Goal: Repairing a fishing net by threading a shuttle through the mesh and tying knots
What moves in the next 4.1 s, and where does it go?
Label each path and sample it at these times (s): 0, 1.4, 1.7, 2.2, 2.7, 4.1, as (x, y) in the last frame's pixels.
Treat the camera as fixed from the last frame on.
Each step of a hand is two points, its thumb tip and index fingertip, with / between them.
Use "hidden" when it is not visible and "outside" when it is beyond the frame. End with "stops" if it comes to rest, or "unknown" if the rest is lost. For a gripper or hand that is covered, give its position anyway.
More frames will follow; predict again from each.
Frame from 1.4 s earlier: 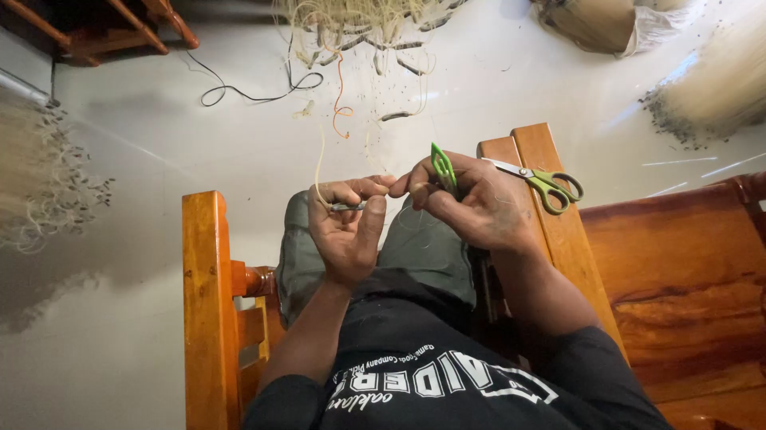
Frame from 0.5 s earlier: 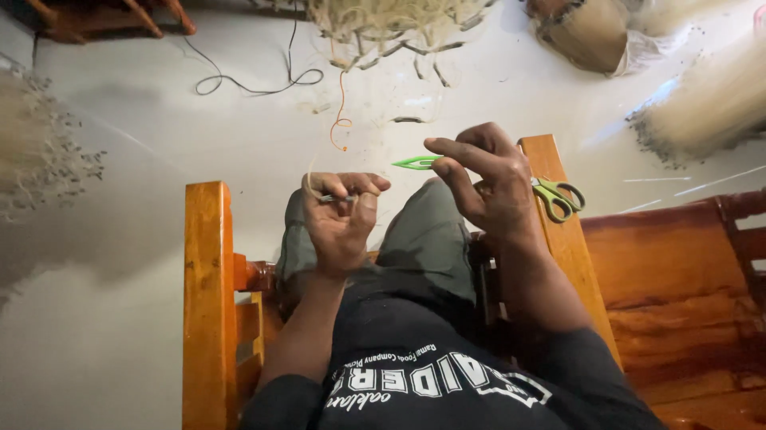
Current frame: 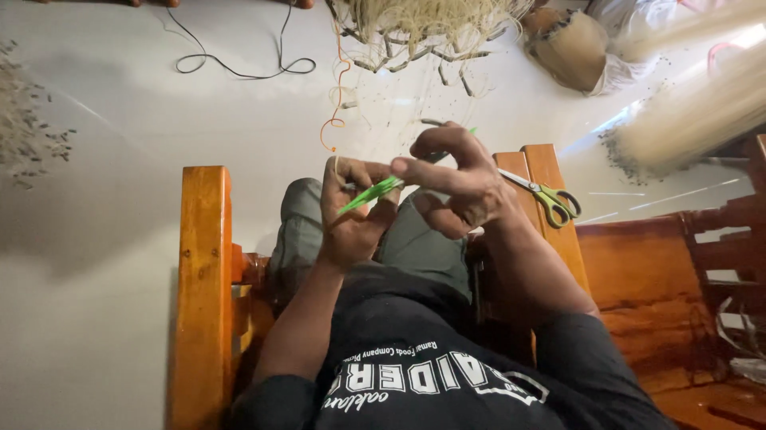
green netting shuttle: (395, 182) (471, 162) (512, 220) (435, 231) (563, 221) (433, 246)
fishing net edge with sinker: (349, 188) (322, 165) (303, 149) (274, 138) (260, 139) (247, 135)
left hand: (394, 184)/(364, 186) (360, 154)/(328, 166) (340, 140)/(312, 149) (309, 130)/(282, 138) (288, 130)/(266, 137) (280, 125)/(246, 130)
right hand: (419, 200)/(395, 170) (459, 168)/(459, 133) (520, 218)/(523, 168) (417, 232)/(414, 243) (595, 216)/(588, 194) (427, 250)/(437, 258)

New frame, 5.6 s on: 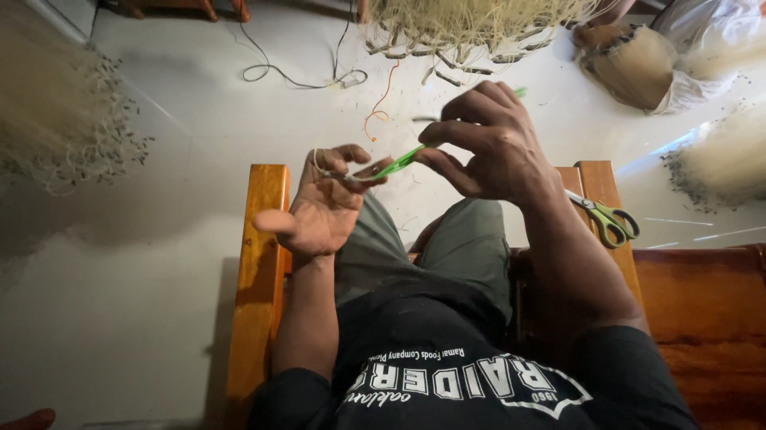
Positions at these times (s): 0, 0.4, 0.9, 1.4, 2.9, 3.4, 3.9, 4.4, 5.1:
green netting shuttle: (440, 140) (417, 205) (492, 188) (624, 300) (513, 283) (435, 159) (433, 147) (396, 188) (484, 308)
fishing net edge with sinker: (336, 176) (375, 161) (336, 150) (357, 156) (337, 154) (329, 154) (356, 170) (382, 172) (359, 172)
left hand: (261, 234)/(340, 167) (297, 201)/(376, 154) (320, 195)/(336, 145) (412, 192)/(364, 152) (374, 136)/(342, 163) (335, 163)/(336, 156) (334, 173)/(355, 160) (336, 192)/(389, 165) (332, 200)/(366, 169)
right hand: (415, 153)/(424, 141) (393, 216)/(395, 208) (474, 212)/(475, 197) (599, 312)/(568, 294) (456, 275)/(438, 271) (434, 156)/(435, 145) (418, 147)/(444, 144) (396, 198)/(410, 170) (462, 304)/(436, 287)

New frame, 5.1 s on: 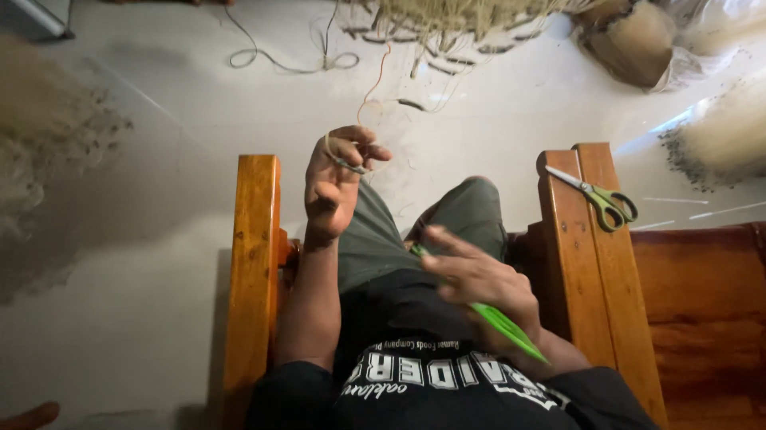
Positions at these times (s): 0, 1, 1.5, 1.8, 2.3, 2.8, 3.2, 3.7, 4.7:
green netting shuttle: (479, 306) (437, 249) (423, 257) (576, 307) (501, 347) (534, 239) (453, 249) (477, 260) (441, 157)
fishing net edge with sinker: (347, 165) (336, 157) (334, 154) (325, 154) (301, 156) (296, 158) (287, 155) (286, 144) (346, 162)
left hand: (319, 195)/(355, 161) (326, 191)/(343, 154) (338, 190)/(341, 150) (335, 172)/(333, 151) (324, 160)/(309, 154) (323, 161)/(303, 158) (316, 157)/(295, 153) (316, 132)/(286, 138) (379, 156)/(353, 161)
right hand: (456, 302)/(429, 285) (434, 256)/(428, 243) (435, 284)/(422, 271) (548, 292)/(550, 286) (481, 344)/(453, 343) (497, 256)/(488, 238) (420, 256)/(403, 246) (414, 256)/(406, 256) (441, 152)/(462, 156)

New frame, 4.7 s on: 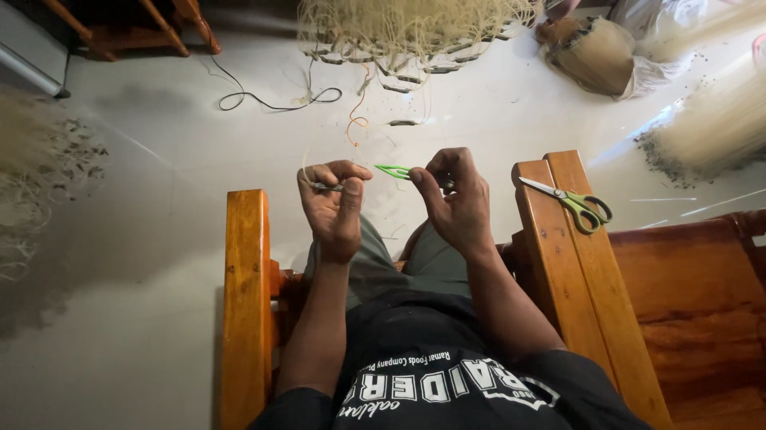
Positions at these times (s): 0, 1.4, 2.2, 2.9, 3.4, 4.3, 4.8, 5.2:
green netting shuttle: (413, 174) hidden (443, 294) (462, 193) (438, 169) (359, 156) (411, 163) (523, 236)
fishing net edge with sinker: (324, 186) (317, 166) (305, 160) (280, 173) (292, 176) (289, 171) (263, 167) (244, 164)
left hand: (354, 178)/(331, 184) (335, 157)/(320, 164) (352, 161)/(310, 157) (314, 174)/(281, 170) (301, 186)/(288, 168) (230, 180)/(279, 164) (286, 174)/(278, 168) (271, 163)/(257, 163)
right hand: (413, 169)/(433, 171) (549, 179)/(533, 165) (430, 300)/(415, 304) (464, 196)/(448, 205) (443, 170)/(441, 166) (352, 156)/(352, 145) (405, 181)/(383, 162) (504, 206)/(515, 223)

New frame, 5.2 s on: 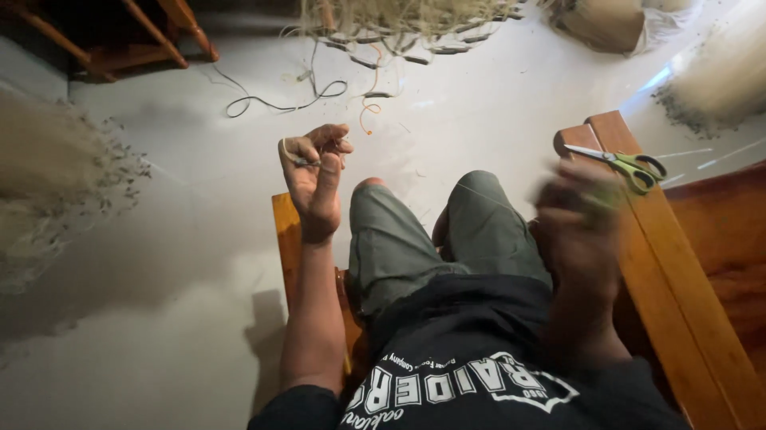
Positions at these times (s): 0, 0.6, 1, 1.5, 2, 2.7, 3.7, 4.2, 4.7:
green netting shuttle: (595, 201) (535, 214) (402, 244) (391, 257) (394, 273) (451, 289) (387, 129) (339, 163) (554, 139)
fishing net edge with sinker: (304, 161) (313, 165) (310, 171) (314, 174) (302, 190) (298, 183) (307, 179) (310, 162) (262, 152)
left hand: (332, 157)/(315, 159) (334, 163)/(324, 164) (330, 165)/(321, 168) (347, 166)/(329, 174) (353, 169)/(315, 189) (352, 166)/(307, 181) (305, 146)/(309, 167) (326, 141)/(324, 160) (289, 134)/(277, 150)
right hand: (566, 173)/(590, 188) (460, 219)/(454, 218) (391, 243)/(379, 229) (385, 256)/(374, 246) (377, 273)/(366, 266) (415, 288)/(400, 278) (387, 124)/(395, 114) (342, 161)/(330, 131) (546, 161)/(530, 157)

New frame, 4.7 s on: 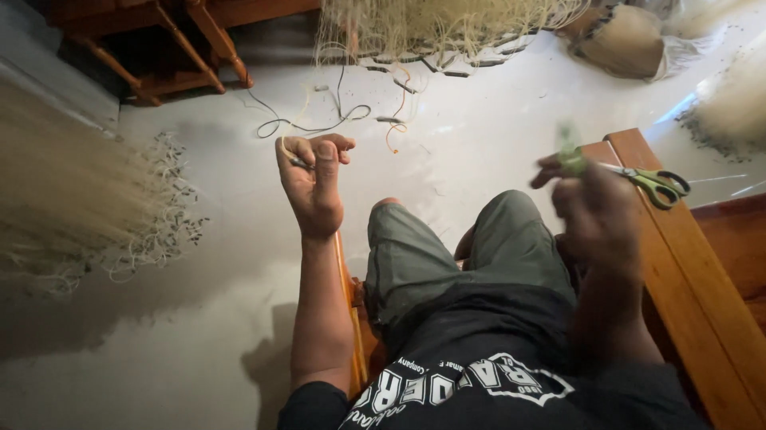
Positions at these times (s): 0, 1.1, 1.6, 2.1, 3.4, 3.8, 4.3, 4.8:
green netting shuttle: (571, 155) (468, 280) (638, 228) (538, 123) (677, 199) (514, 214) (488, 251) (565, 218)
fishing net edge with sinker: (299, 162) (280, 178) (275, 167) (281, 175) (336, 167) (307, 161) (303, 163) (322, 167)
left hand: (324, 147)/(313, 161) (325, 142)/(292, 174) (309, 150)/(278, 164) (293, 150)/(300, 176) (364, 145)/(355, 172) (335, 141)/(317, 162) (338, 138)/(309, 165) (357, 135)/(330, 168)
right hand: (564, 176)/(548, 173) (463, 286)/(473, 291) (586, 220)/(591, 252) (548, 106)/(521, 87) (559, 180)/(595, 173) (506, 227)/(506, 239) (482, 269)/(493, 279) (563, 238)/(568, 248)

